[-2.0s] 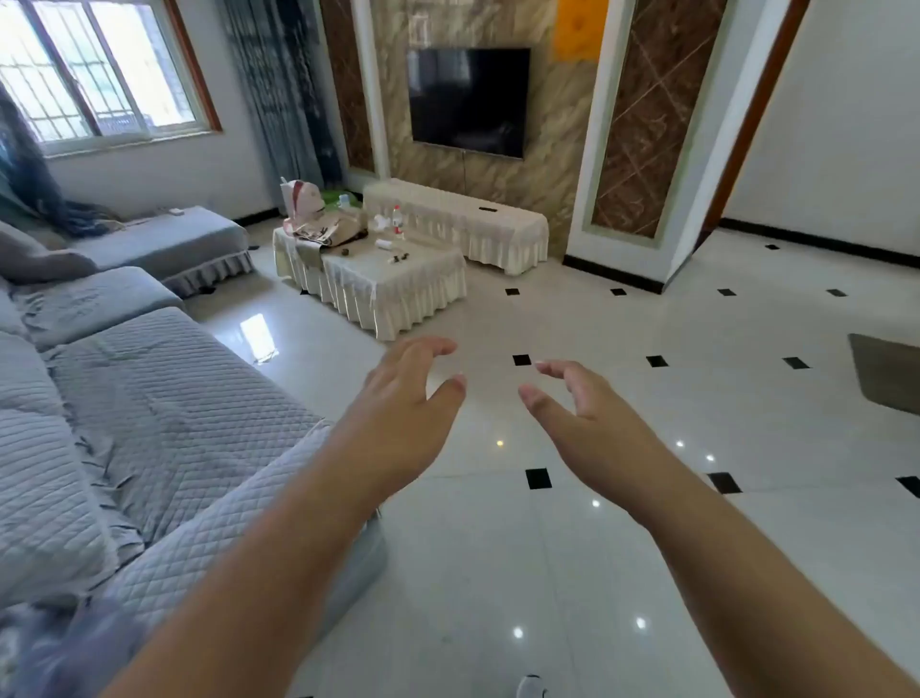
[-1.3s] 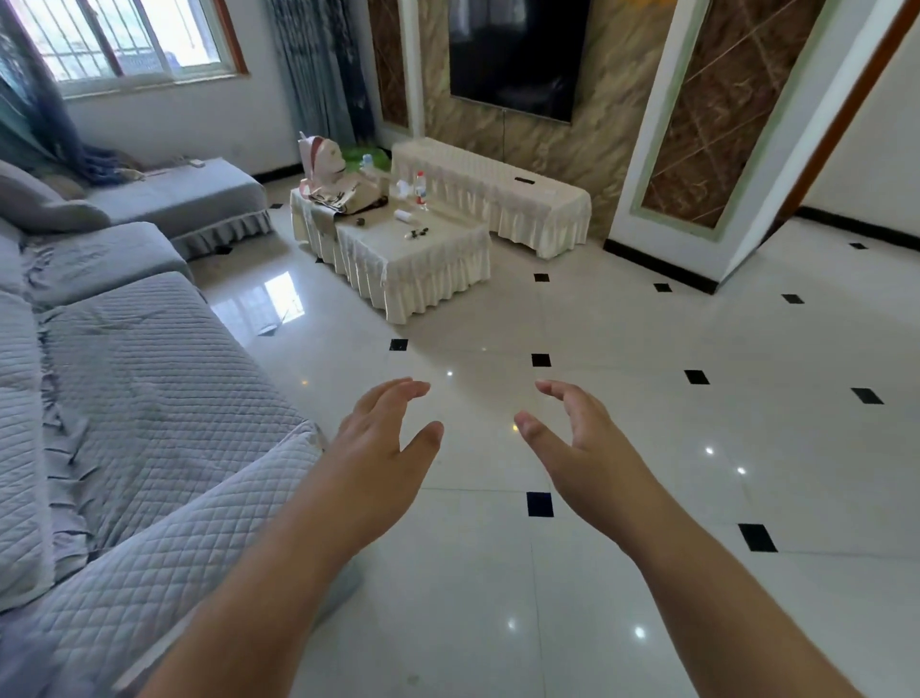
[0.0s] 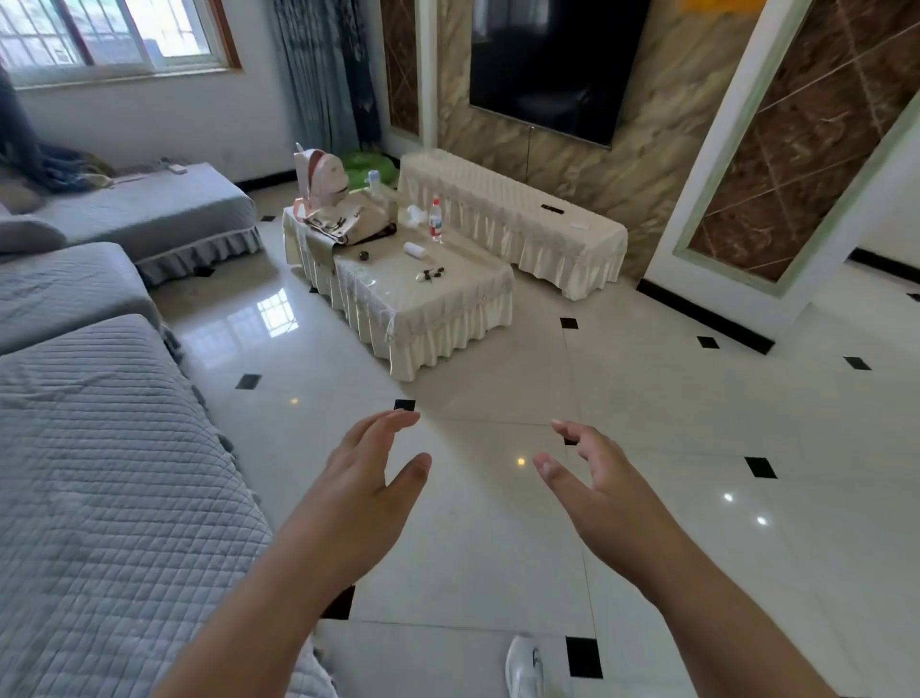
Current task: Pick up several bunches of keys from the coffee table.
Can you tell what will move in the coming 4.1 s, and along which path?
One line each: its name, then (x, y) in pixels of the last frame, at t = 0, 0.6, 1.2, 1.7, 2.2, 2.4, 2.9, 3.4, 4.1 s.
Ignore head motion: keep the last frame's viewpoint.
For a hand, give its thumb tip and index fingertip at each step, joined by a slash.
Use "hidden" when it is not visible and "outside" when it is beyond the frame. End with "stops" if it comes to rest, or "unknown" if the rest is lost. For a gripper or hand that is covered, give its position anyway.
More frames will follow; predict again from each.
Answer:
left hand: (423, 456)/(420, 410) (484, 270)/(481, 248) (482, 217)/(481, 205) (446, 179)/(446, 172) (428, 167)/(428, 161) (427, 152)/(424, 147) (436, 139)/(433, 135) (428, 131)/(424, 130) (412, 136)/(405, 138)
right hand: (542, 453)/(551, 417) (553, 268)/(551, 258) (532, 215)/(531, 209) (484, 176)/(488, 173) (462, 161)/(463, 161) (458, 146)/(457, 147) (461, 133)/(461, 135) (453, 126)/(455, 128) (433, 130)/(433, 135)

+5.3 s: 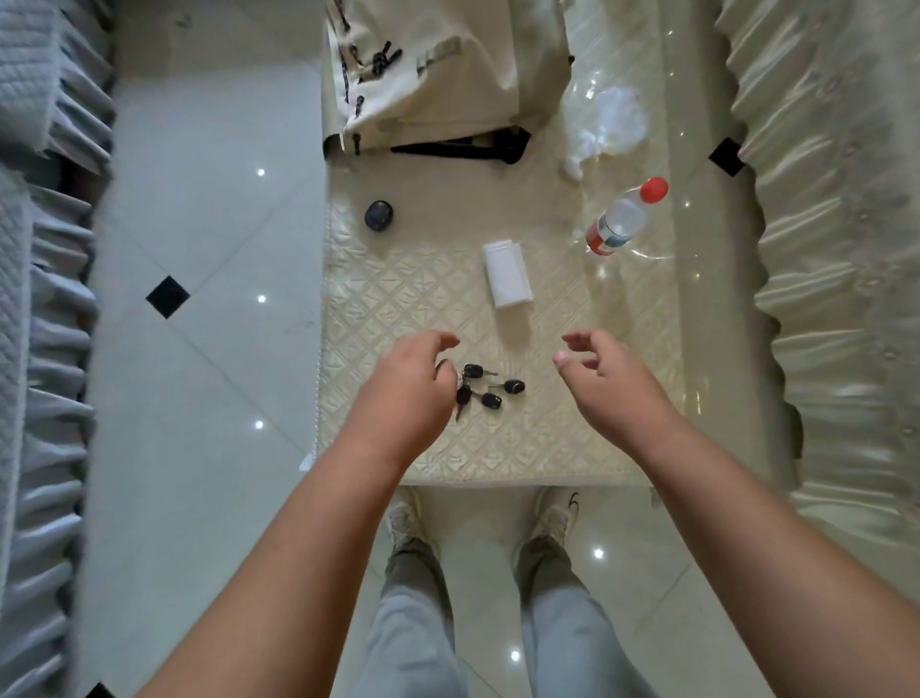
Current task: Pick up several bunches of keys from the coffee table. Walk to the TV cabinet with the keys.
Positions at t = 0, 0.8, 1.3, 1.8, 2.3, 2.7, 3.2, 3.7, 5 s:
bunch of black keys with white fob: (466, 383) (466, 383) (468, 372) (480, 339) (478, 346) (481, 355) (501, 377) hidden hidden
black-headed key on a small ring: (513, 386) (513, 386) (513, 386) (512, 386) (513, 385) (526, 373) (598, 343) hidden hidden
left hand: (445, 359)/(457, 334) (448, 371)/(448, 362) (470, 371)/(458, 367) (469, 347)/(466, 342) (475, 345)/(473, 343) (481, 350)/(479, 347) (500, 377)/(492, 371) unknown
right hand: (557, 350)/(562, 335) (516, 390)/(522, 375) (509, 384)/(517, 369) (513, 381)/(524, 375) (521, 390)/(524, 391) (527, 378)/(529, 382) (617, 359)/(616, 361) unknown

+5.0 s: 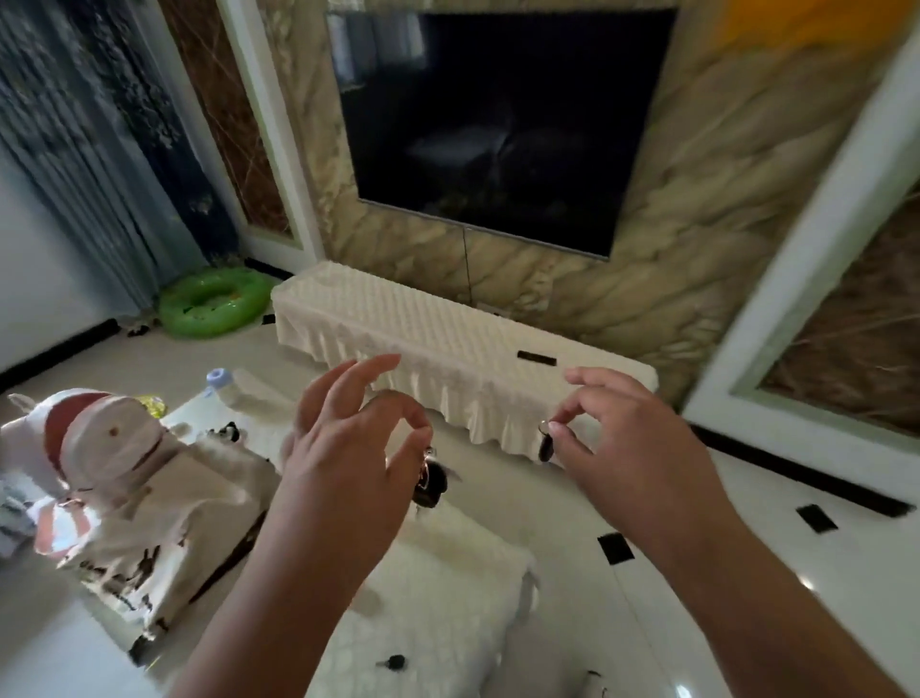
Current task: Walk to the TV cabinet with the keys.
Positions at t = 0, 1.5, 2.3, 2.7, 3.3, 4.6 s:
bunch of black keys with white fob: (430, 479) (718, 347) (556, 250) (449, 246) (416, 201) (279, 183)
black-headed key on a small ring: (546, 446) (795, 349) (593, 232) (482, 234) (422, 182) (296, 173)
left hand: (427, 432)/(429, 434) (711, 326)/(715, 325) (550, 236)/(553, 233) (442, 237)/(443, 234) (407, 199)/(405, 196) (271, 179)/(271, 174)
right hand: (554, 426)/(555, 431) (801, 337)/(802, 337) (597, 225)/(595, 228) (481, 227)/(480, 228) (422, 183)/(422, 183) (294, 169)/(295, 169)

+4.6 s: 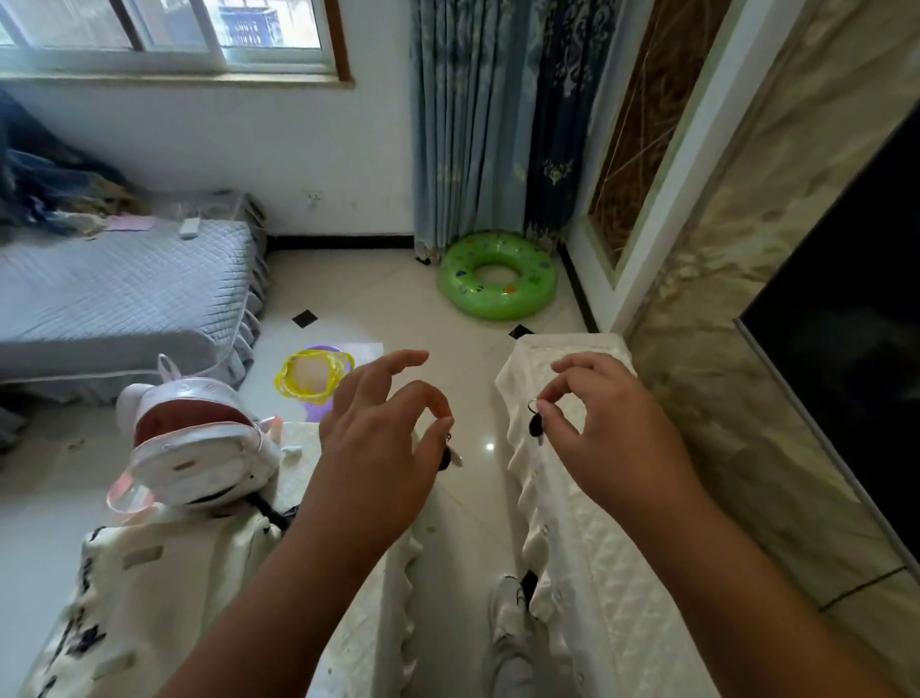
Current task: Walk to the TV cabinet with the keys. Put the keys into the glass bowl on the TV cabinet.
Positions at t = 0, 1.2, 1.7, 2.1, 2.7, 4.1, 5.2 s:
bunch of black keys with white fob: (447, 456) (465, 222) (458, 186) (494, 155) (551, 140) (611, 289) (597, 344)
black-headed key on a small ring: (536, 425) (512, 186) (500, 157) (525, 134) (584, 121) (614, 289) (597, 343)
left hand: (446, 426)/(450, 420) (461, 207)/(463, 202) (459, 174)/(460, 168) (494, 149)/(494, 146) (555, 129)/(557, 129) (613, 285)/(616, 284) (598, 343)/(600, 342)
right hand: (541, 406)/(544, 407) (521, 199)/(521, 201) (511, 172)/(512, 173) (532, 152)/(533, 155) (592, 144)/(591, 144) (607, 320)/(605, 320) (589, 368)/(588, 370)

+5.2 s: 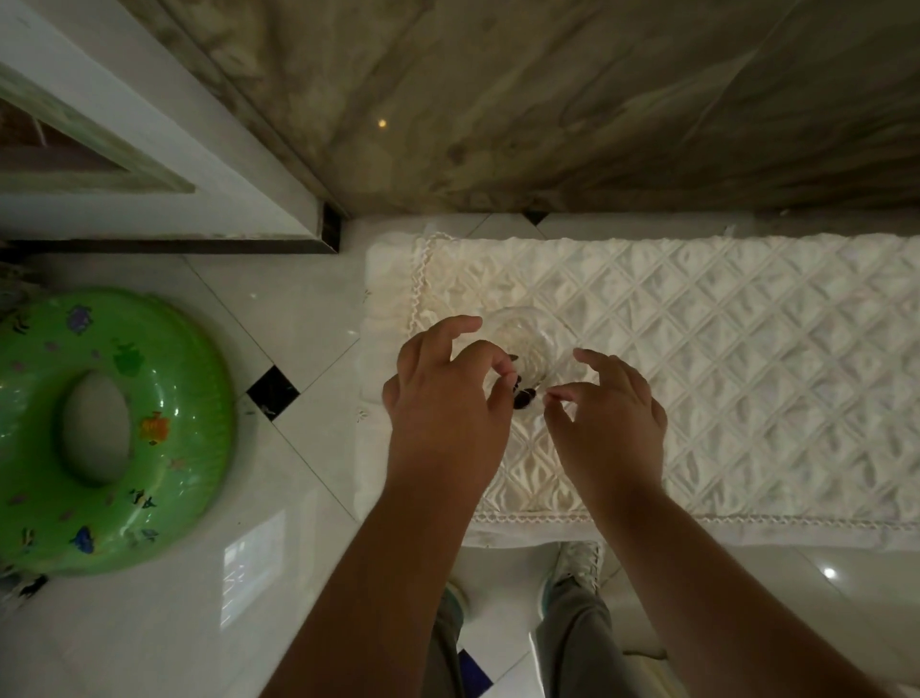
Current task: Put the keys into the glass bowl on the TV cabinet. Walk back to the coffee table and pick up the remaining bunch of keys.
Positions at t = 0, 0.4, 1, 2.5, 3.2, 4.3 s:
left hand: (512, 379)/(513, 374) (518, 392)/(520, 386) (513, 381)/(495, 347) unknown
right hand: (551, 399)/(546, 396) (576, 398)/(572, 393) (601, 353)/(613, 323) unknown

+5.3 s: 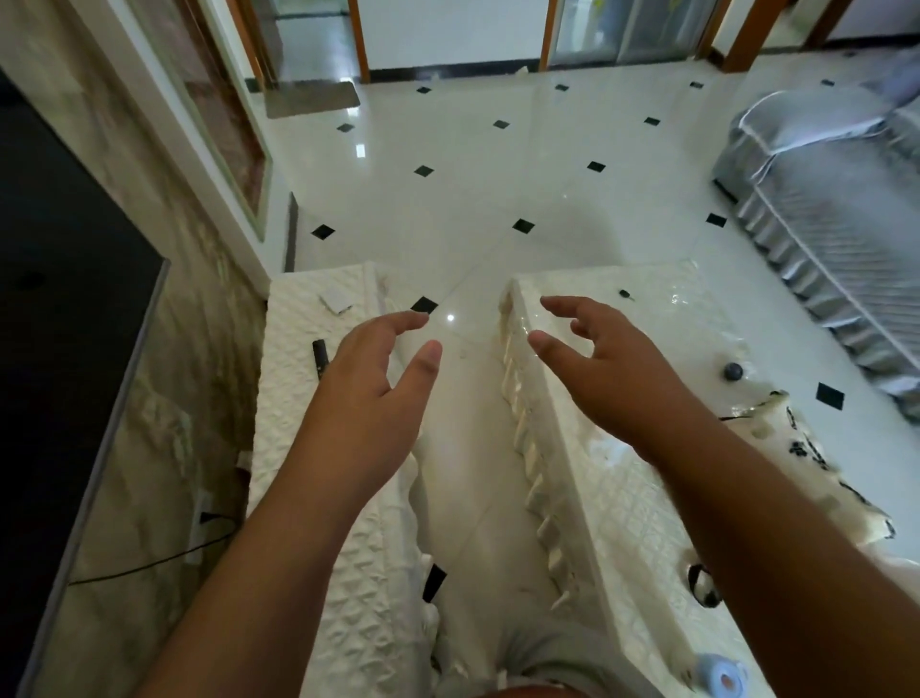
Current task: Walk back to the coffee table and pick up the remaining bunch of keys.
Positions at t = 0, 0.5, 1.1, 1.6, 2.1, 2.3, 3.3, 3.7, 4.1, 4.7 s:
left hand: (432, 340)/(428, 309) (448, 205)/(441, 191) (452, 97)/(447, 89) (403, 56)/(401, 48) (389, 13)/(389, 13) outside outside outside outside outside
right hand: (535, 330)/(545, 291) (518, 201)/(524, 188) (509, 109)/(511, 104) (460, 54)/(465, 51) (448, 24)/(455, 25) (447, 1)/(454, 4) outside outside outside outside

